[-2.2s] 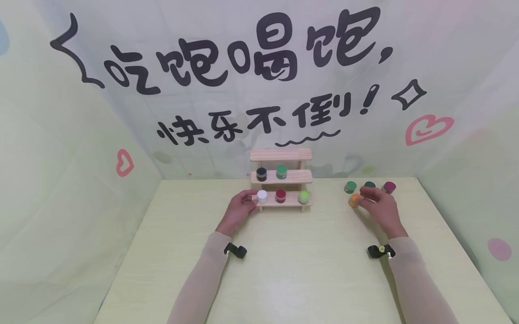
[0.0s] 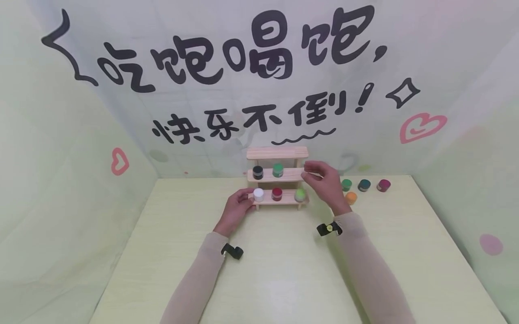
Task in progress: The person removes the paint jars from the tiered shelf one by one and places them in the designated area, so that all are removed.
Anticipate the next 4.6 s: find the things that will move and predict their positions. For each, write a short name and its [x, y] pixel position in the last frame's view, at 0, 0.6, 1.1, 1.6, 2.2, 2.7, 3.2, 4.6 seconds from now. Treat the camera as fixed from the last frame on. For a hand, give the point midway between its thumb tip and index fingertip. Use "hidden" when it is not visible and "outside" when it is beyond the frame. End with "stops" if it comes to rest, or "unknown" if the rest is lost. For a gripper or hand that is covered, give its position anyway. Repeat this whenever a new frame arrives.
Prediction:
green paint jar: [278, 169] [278, 169] [277, 169] [277, 170] [283, 171] [296, 172] [311, 173] [362, 187]
right hand: [306, 169] [289, 168] [278, 168] [277, 169] [283, 171] [297, 171] [313, 172] [364, 187]

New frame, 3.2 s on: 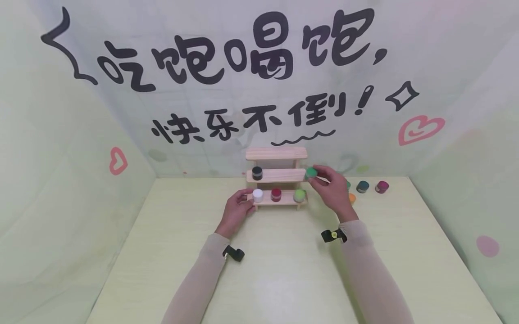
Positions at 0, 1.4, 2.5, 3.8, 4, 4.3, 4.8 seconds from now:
green paint jar: [311, 174] [361, 189] [369, 201] hidden hidden hidden [368, 201]
right hand: [313, 173] [363, 188] [373, 200] [359, 187] [351, 184] [340, 182] [320, 176]

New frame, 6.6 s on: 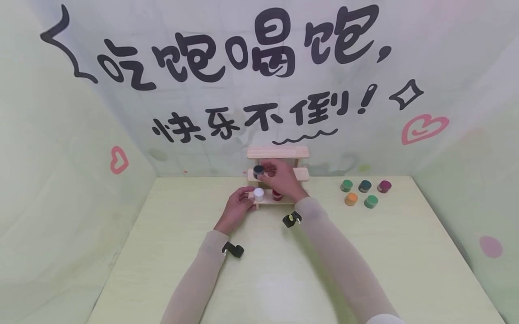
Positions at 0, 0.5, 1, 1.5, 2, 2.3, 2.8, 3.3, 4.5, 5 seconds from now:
black paint jar: [259, 171] [259, 171] [262, 172] [272, 176] [288, 183] [300, 188] [320, 194] [340, 196] [387, 194] [395, 201]
right hand: [259, 171] [259, 171] [262, 173] [273, 177] [289, 185] [301, 190] [322, 195] [344, 197] [391, 194] [399, 199]

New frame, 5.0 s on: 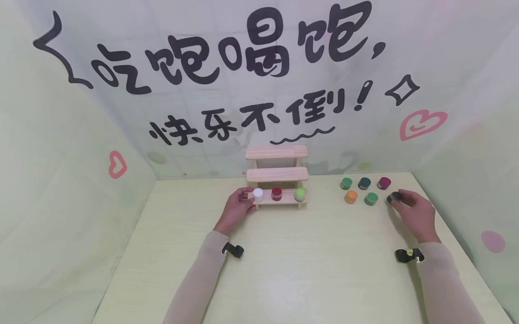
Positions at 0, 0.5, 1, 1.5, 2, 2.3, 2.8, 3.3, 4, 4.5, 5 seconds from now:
lime green paint jar: [300, 193] [300, 193] [300, 193] [300, 193] [300, 193] [300, 193] [300, 193] [300, 193] [299, 194] [303, 195] [313, 200]
right hand: [398, 195] [398, 198] [401, 191] [392, 186] [369, 182] [350, 179] [324, 180] [305, 185] [299, 192] [303, 194] [313, 200]

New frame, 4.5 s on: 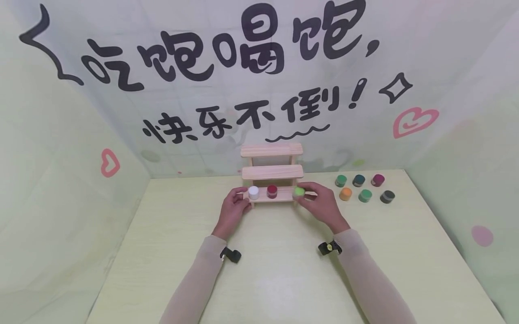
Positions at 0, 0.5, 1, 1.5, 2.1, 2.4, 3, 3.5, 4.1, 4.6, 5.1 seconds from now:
lime green paint jar: [298, 193] [308, 198] [318, 203] [335, 207] [350, 212] stops
right hand: [298, 192] [308, 197] [319, 202] [336, 206] [353, 212] [354, 211] [357, 207] [348, 197] [320, 194] [303, 193] [289, 191]

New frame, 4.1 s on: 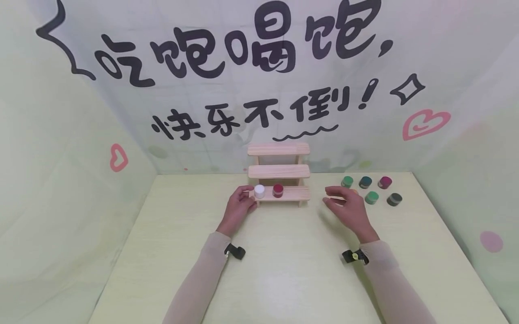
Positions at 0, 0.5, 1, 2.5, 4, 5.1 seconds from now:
red paint jar: [278, 190] [278, 190] [278, 190] [278, 190] [323, 196] [359, 206]
right hand: [327, 195] [310, 193] [296, 191] [277, 189] [323, 194] [362, 204]

